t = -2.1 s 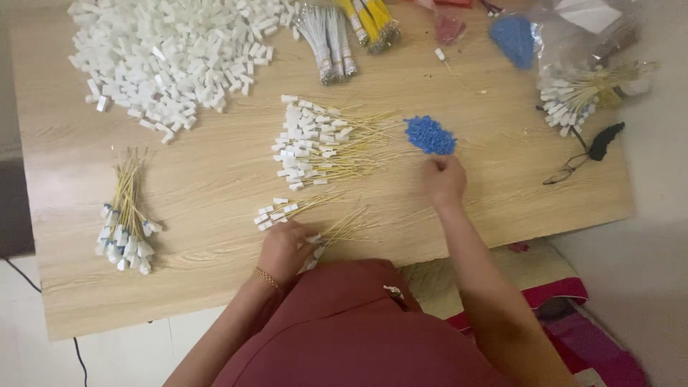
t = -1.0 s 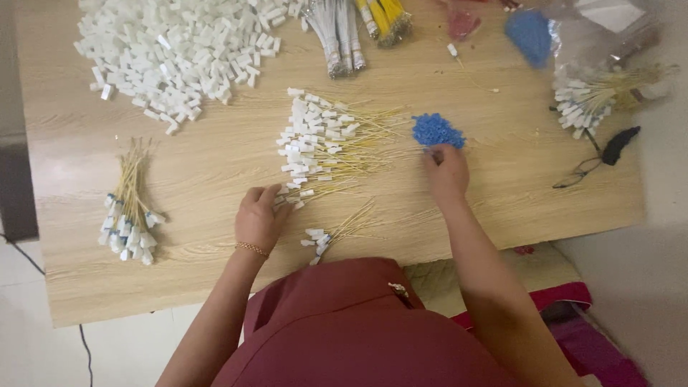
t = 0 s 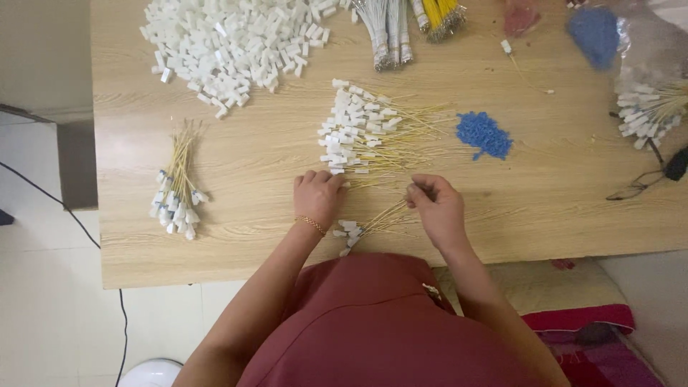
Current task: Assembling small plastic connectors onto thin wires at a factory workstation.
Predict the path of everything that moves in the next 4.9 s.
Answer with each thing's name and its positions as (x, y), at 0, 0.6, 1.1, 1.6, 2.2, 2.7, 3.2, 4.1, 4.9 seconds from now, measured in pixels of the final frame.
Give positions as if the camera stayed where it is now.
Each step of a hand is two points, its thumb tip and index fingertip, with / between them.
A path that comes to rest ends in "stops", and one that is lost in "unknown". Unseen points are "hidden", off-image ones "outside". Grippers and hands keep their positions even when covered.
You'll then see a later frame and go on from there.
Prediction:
yellow wire with white connector: hidden (347, 185) (342, 161) (368, 168) (377, 179) (372, 183) (354, 212) hidden hidden
yellow wire with white connector: hidden hidden hidden hidden hidden hidden (337, 195) (345, 196) (374, 192)
left hand: (342, 190)/(341, 185) (348, 189)/(344, 179) (340, 169)/(338, 160) (362, 175)/(364, 163) (375, 187)/(372, 173) (373, 185)/(372, 174) (355, 217)/(352, 208) (352, 210)/(342, 210) (375, 200)/(369, 170)
right hand: (411, 190)/(414, 181) (393, 195)/(388, 185) (392, 197)/(390, 187) (382, 174)/(381, 162) (383, 186)/(380, 169) (372, 202)/(370, 177) (454, 184)/(457, 173) (476, 167)/(482, 171) (385, 187)/(383, 181)

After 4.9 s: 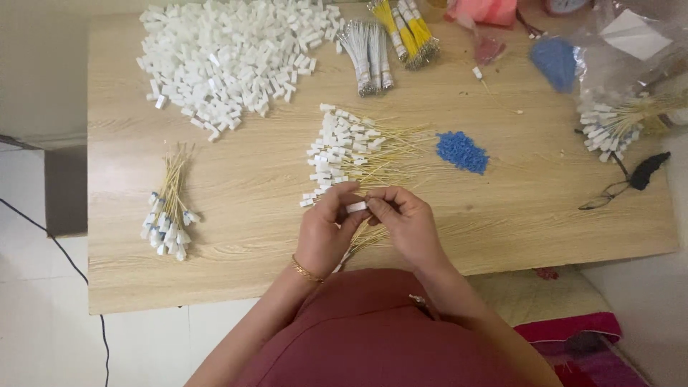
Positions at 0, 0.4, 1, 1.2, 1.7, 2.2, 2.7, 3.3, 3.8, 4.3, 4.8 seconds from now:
yellow wire with white connector: (361, 205) (372, 203) (373, 198) (376, 197) (374, 196) (373, 197) (372, 198) (346, 239) hidden hidden hidden
yellow wire with white connector: hidden hidden hidden hidden hidden hidden hidden (331, 208) (340, 193) (336, 188) (348, 188)
left hand: (363, 213)/(356, 185) (368, 210)/(368, 197) (370, 209)/(367, 199) (371, 209)/(369, 200) (370, 206)/(368, 198) (368, 209)/(366, 203) (368, 206)/(366, 201) (345, 238)/(343, 234) (340, 204)/(340, 197) (335, 195)/(335, 182) (343, 194)/(347, 187)
right hand: (371, 200)/(369, 195) (374, 196)/(374, 191) (374, 199)/(378, 193) (379, 200)/(382, 195) (380, 203)/(377, 193) (378, 196)/(377, 193) (378, 204)/(373, 191) (428, 209)/(430, 198) (482, 179)/(486, 173) (474, 181)/(481, 178) (441, 177)/(439, 175)

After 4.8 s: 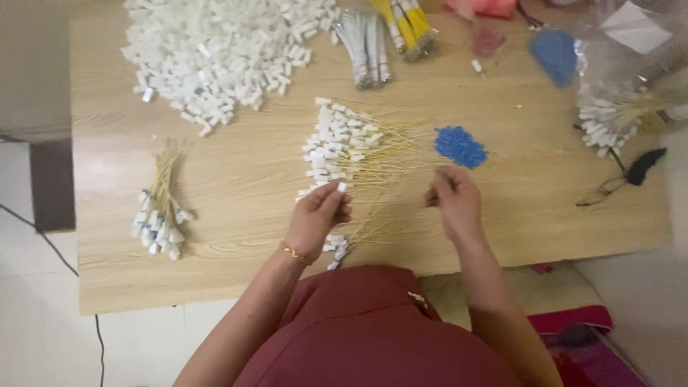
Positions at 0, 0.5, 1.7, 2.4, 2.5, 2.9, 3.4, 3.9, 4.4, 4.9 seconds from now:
yellow wire with white connector: (344, 187) (355, 193) (359, 198) (340, 227) (332, 224) (332, 225) (332, 225) hidden hidden hidden
yellow wire with white connector: hidden hidden hidden (326, 207) (326, 207) (326, 207) (325, 207) (342, 200) (351, 206) (354, 207)
left hand: (339, 194)/(343, 186) (348, 200)/(354, 189) (352, 205)/(356, 191) (338, 236)/(345, 228) (338, 243)/(344, 233) (310, 221)/(312, 214) (325, 215)/(322, 206) (337, 199)/(338, 195) (355, 217)/(347, 199) (354, 216)/(349, 204)
right hand: (439, 176)/(436, 174) (366, 196)/(361, 192) (366, 204)/(359, 192) (454, 176)/(455, 175) (463, 171)/(462, 173) (463, 163)/(464, 168) (458, 176)/(461, 181) (360, 205)/(362, 198) (356, 201)/(357, 196) (363, 214)/(355, 201)

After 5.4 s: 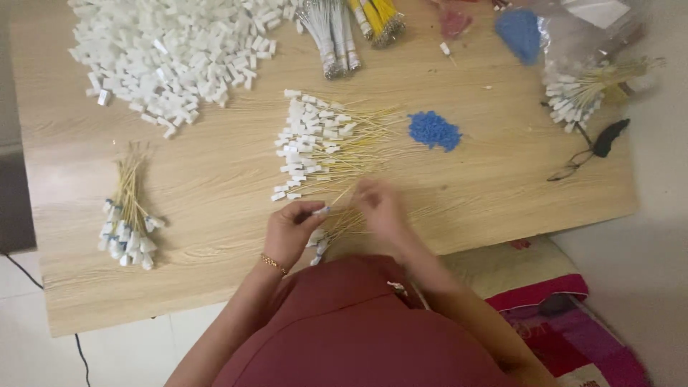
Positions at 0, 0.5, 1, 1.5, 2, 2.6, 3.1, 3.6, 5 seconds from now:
yellow wire with white connector: (326, 209) (310, 217) (310, 217) (310, 217) hidden hidden hidden hidden hidden
yellow wire with white connector: (297, 196) (297, 196) (296, 194) (296, 188) (309, 187) (331, 195) (336, 198) (334, 196) (310, 217)
yellow wire with white connector: hidden hidden hidden hidden hidden hidden hidden (278, 194) (298, 194)
left hand: (326, 217)/(322, 204) (292, 217)/(293, 206) (295, 200)/(296, 194) (297, 195)/(292, 186) (300, 192)/(304, 180) (330, 205)/(326, 190) (335, 206)/(333, 192) (332, 203)/(333, 193) (308, 204)/(300, 191)
right hand: (358, 199)/(359, 194) (430, 148)/(427, 157) (399, 173)/(403, 163) (356, 189)/(351, 189) (355, 189)/(348, 188) (341, 198)/(342, 190) (338, 199)/(343, 191) (337, 207)/(335, 191) (359, 192)/(361, 182)

